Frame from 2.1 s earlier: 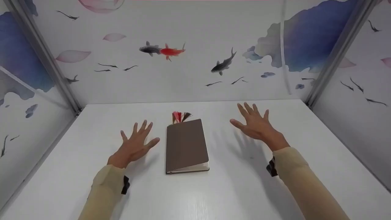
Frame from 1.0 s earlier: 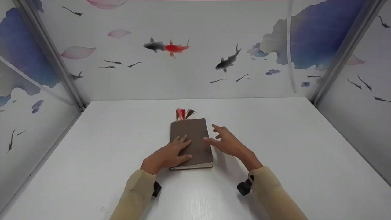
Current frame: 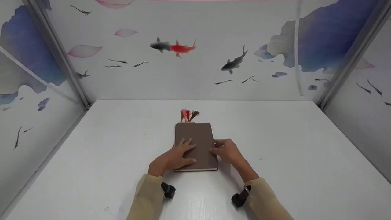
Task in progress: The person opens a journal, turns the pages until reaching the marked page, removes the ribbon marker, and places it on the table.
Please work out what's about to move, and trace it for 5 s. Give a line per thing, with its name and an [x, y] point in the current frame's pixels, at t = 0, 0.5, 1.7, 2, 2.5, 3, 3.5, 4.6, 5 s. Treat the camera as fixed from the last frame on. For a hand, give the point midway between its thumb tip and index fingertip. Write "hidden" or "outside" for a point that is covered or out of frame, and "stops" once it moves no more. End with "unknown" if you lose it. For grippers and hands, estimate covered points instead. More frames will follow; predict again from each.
brown journal: [195, 147] [195, 145] [193, 145] [193, 145] [182, 144] [175, 145] stops
left hand: [199, 153] [198, 151] [192, 129] [179, 125] [156, 127] [154, 147] [173, 152] unknown
right hand: [214, 145] [214, 141] [200, 131] [201, 134] [200, 145] [197, 153] [196, 159] [199, 163] [200, 164]

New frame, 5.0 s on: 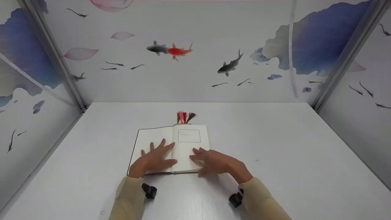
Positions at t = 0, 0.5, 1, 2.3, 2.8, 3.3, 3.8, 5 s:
right hand: [197, 166] [198, 164] [204, 160] [209, 142] [208, 139] [200, 129] [177, 150] [173, 163]

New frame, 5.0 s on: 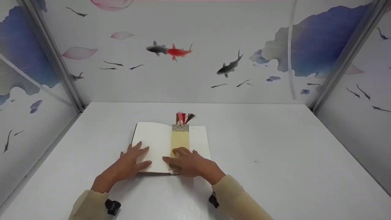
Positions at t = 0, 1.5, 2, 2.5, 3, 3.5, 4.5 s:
yellow bookmark with pink tassel: [180, 147] [180, 147] [180, 149] [180, 149] [187, 141] [209, 127] [238, 131]
left hand: [154, 155] [173, 151] stops
right hand: [172, 164] [177, 163] [191, 148] [190, 150] [197, 140] [218, 128] [247, 132]

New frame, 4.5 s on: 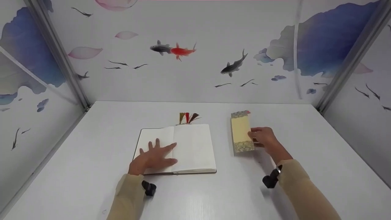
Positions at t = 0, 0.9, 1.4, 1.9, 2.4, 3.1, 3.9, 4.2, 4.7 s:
yellow bookmark with pink tassel: [242, 131] [242, 146] stops
right hand: [251, 132] [251, 148] [252, 149] [237, 145] [216, 147] [200, 159] [199, 162] [202, 159] [210, 137]

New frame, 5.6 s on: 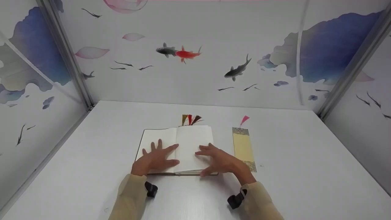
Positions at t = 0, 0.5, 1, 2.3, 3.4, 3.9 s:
right hand: [200, 164] [206, 149] [215, 138] [195, 136] [176, 164] [176, 165]

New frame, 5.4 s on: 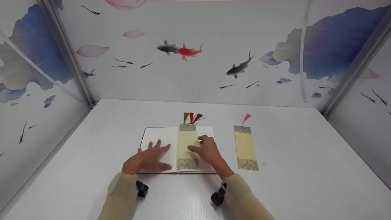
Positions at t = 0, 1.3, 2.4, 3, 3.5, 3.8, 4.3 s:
cream bookmark with olive tassel: [188, 147] [192, 150] [245, 124] [265, 118] [267, 136] [267, 144] [266, 150]
right hand: [196, 144] [201, 148] [254, 125] [275, 121] [276, 138] [277, 145] [275, 151]

